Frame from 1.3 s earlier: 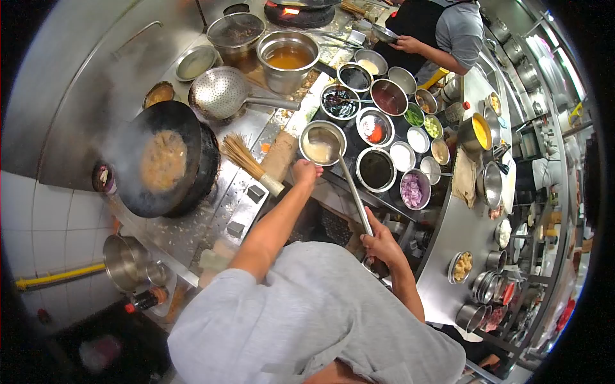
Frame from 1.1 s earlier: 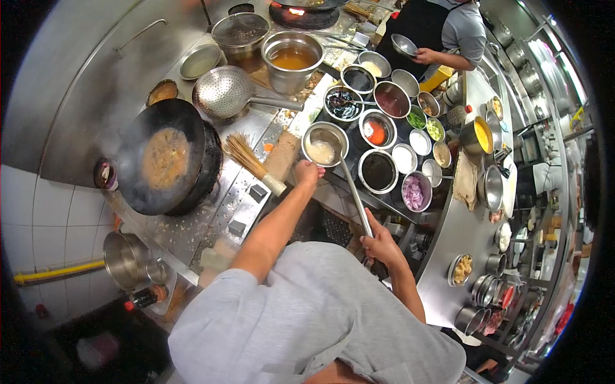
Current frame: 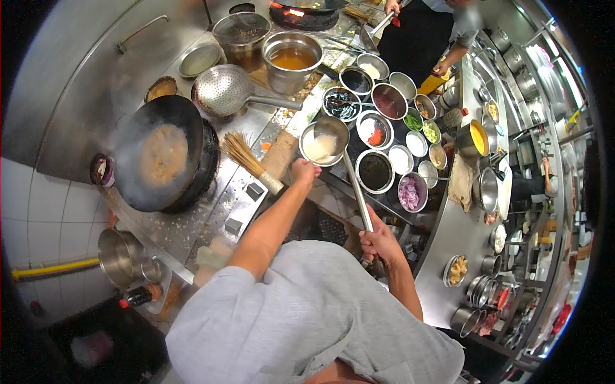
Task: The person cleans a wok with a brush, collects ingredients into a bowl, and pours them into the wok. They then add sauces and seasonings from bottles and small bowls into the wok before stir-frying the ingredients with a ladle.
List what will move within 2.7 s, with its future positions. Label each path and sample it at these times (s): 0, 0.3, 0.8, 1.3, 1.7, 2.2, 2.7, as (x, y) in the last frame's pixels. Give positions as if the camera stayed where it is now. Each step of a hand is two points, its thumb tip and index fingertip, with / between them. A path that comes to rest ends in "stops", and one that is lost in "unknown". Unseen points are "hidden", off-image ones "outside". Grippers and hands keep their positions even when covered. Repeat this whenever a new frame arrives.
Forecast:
long-handled steel ladle: (351, 173) (351, 173) (345, 173) (349, 172) (297, 166) (184, 155) (184, 143)
left hand: (311, 161)/(312, 162) (311, 160)/(312, 162) (310, 160)/(312, 163) (292, 182)/(292, 187) (255, 212)/(255, 210) (219, 259)/(205, 266) (211, 257)/(205, 263)
right hand: (363, 237)/(367, 206) (360, 236)/(366, 205) (357, 236)/(362, 207) (364, 235)/(365, 209) (337, 241)/(335, 206) (222, 175)/(209, 154) (230, 151)/(209, 139)

